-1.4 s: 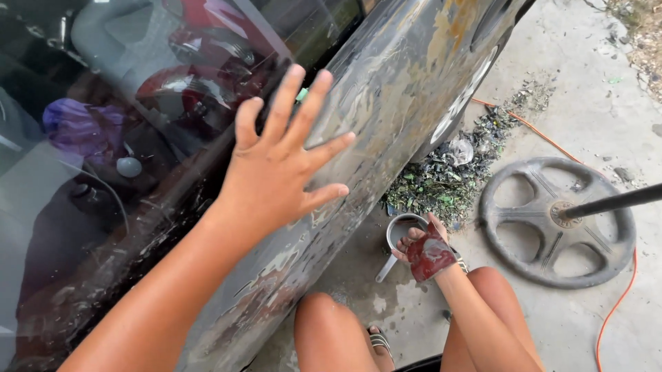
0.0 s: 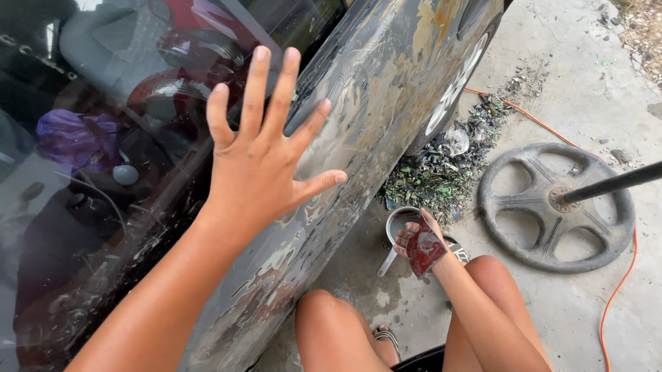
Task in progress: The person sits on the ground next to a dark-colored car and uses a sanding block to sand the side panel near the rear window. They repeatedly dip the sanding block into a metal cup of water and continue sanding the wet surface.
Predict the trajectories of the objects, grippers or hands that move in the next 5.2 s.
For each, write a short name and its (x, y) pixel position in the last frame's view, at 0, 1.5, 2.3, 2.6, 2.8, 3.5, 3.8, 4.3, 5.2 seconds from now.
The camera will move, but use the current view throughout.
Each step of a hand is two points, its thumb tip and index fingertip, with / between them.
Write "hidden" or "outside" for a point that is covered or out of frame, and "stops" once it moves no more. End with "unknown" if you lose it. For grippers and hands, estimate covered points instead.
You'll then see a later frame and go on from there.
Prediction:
dark red sandpaper piece: (425, 249) (307, 138) (333, 77) (319, 68) (333, 119) (325, 66) (324, 78) (328, 84) (336, 94)
left hand: (349, 177)/(327, 98) (206, 109)/(208, 19) (197, 125)/(210, 22) (205, 130)/(207, 21) (223, 132)/(215, 22) (246, 125)/(241, 31) (244, 127)/(236, 35) (271, 119)/(268, 53) (274, 118)/(277, 57)
right hand: (422, 208)/(410, 228) (293, 51)/(316, 92) (336, 1)/(350, 45) outside/(342, 41) (318, 32)/(339, 67) outside/(346, 42) outside/(343, 47) (324, 47)/(335, 90) (345, 22)/(338, 39)

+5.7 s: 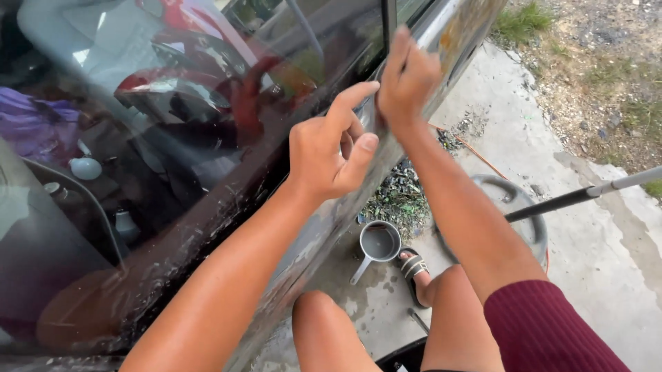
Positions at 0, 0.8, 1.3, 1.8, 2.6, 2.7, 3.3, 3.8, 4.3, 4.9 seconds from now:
dark red sandpaper piece: (380, 116) hidden hidden (368, 114) (367, 105) (366, 98) (370, 93) (371, 90) (372, 87) (379, 94)
left hand: (372, 134)/(373, 91) (364, 116)/(373, 68) (359, 112)/(365, 65) (362, 114)/(355, 64) (357, 123)/(361, 69) (353, 116)/(352, 65) (362, 121)/(356, 66) (363, 121)/(354, 63) (369, 120)/(360, 66) (363, 119)/(356, 63)
right hand: (401, 37)/(399, 75) (371, 67)/(374, 102) (351, 72)/(359, 113) (380, 42)/(384, 82) (382, 47)/(380, 80) (391, 41)/(382, 67) (391, 22)/(391, 67) (380, 75)/(382, 111) (401, 35)/(404, 66) (409, 38)/(400, 67)

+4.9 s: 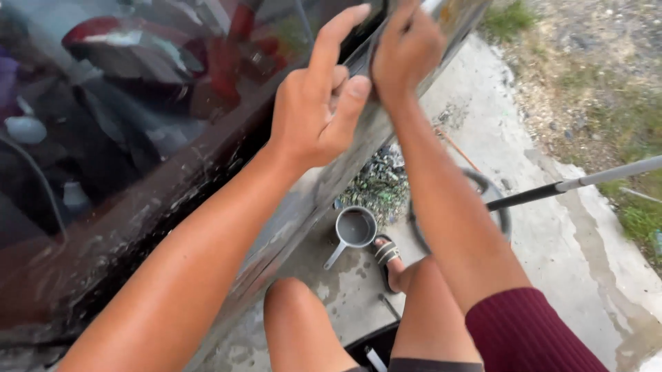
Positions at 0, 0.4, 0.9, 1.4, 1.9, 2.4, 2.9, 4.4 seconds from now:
dark red sandpaper piece: (374, 64) (375, 69) (376, 76) (408, 146) (434, 203) (401, 285) stops
left hand: (362, 79)/(358, 13) (365, 79)/(361, 15) (366, 82)/(362, 17) (369, 85)/(361, 18) (376, 140)/(357, 75) (381, 151)/(375, 92) (381, 155)/(374, 96) (376, 186)/(368, 121)
right hand: (413, 1)/(399, 36) (365, 66)/(378, 83) (415, 3)/(404, 44) (379, 23)/(368, 54) (460, 162)/(446, 194) (394, 243)/(390, 245) (387, 243)/(379, 261) (385, 245)/(383, 262)

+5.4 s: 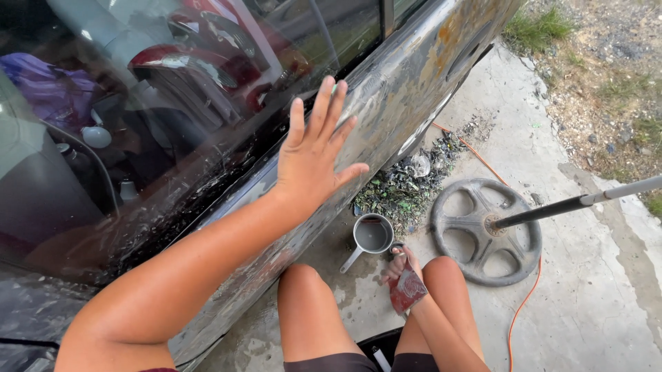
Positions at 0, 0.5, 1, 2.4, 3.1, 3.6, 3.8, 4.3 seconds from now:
dark red sandpaper piece: (405, 288) (327, 166) (351, 108) (354, 95) (358, 85) (360, 77) hidden hidden
left hand: (369, 172)/(363, 112) (336, 97)/(336, 39) (332, 91)/(325, 23) (350, 111)/(335, 37) (349, 114)/(334, 29) (347, 110)/(336, 30) (352, 110)/(337, 30) (355, 93)/(356, 41)
right hand: (402, 245)/(405, 267) (338, 106)/(339, 125) (369, 34)/(366, 66) (372, 39)/(379, 67) (353, 71)/(368, 102) (376, 21)/(385, 65) (358, 78)/(360, 111) (365, 54)/(369, 89)

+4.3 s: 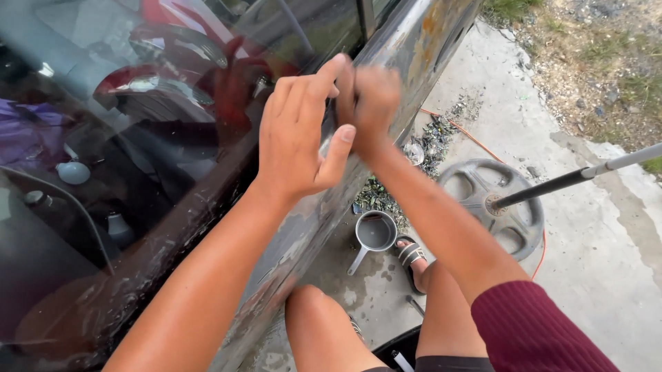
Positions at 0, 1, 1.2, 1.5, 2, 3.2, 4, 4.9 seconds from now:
dark red sandpaper piece: hidden (425, 293) (418, 294) (421, 285) (421, 291) (418, 273) (352, 148) hidden
left hand: (346, 123)/(339, 63) (366, 171)/(361, 118) (363, 158)/(346, 103) (368, 171)/(356, 115) (368, 163)/(350, 108) (373, 179)/(365, 122) (347, 116)/(338, 56) (347, 112)/(353, 78)
right hand: (348, 66)/(356, 103) (423, 228)/(414, 245) (419, 234)/(410, 251) (410, 240)/(402, 258) (405, 248)/(392, 268) (408, 233)/(411, 251) (348, 103)/(348, 119) (362, 95)/(365, 126)

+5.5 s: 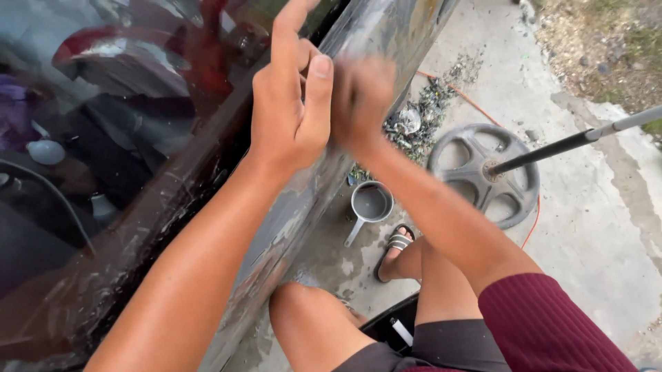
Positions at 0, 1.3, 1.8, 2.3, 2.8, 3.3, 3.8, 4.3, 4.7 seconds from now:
dark red sandpaper piece: hidden hidden hidden hidden (347, 66) (345, 66) (343, 66) (360, 53) hidden
left hand: (320, 62)/outside (322, 81)/(300, 16) (323, 82)/(309, 12) (326, 82)/(310, 13) (325, 87)/(314, 11) (329, 86)/(315, 10) (332, 88)/(321, 7) (338, 93)/(329, 17) (340, 92)/(328, 15)
right hand: (352, 50)/(359, 89) (337, 67)/(347, 92) (351, 37)/(359, 71) unknown

